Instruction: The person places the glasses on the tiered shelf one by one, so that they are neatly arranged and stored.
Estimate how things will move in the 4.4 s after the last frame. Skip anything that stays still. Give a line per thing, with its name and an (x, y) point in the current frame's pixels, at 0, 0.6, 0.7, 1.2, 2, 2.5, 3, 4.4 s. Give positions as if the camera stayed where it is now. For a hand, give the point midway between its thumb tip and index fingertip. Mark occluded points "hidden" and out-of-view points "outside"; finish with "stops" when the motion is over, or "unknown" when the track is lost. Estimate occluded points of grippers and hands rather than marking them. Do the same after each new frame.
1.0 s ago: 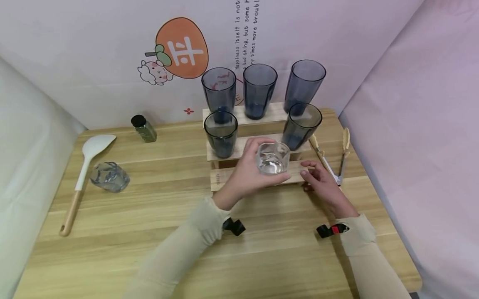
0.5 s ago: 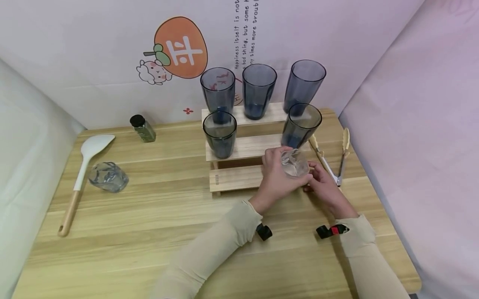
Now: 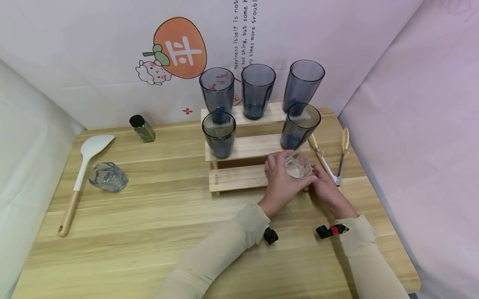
blue-gray faceted glass: (109, 177) (109, 177) (109, 177) (109, 177) (106, 176) (109, 176) (115, 178) (179, 174)
left hand: (309, 163) (300, 165) (298, 166) (264, 181) (108, 171) (112, 167) (119, 173) (189, 169)

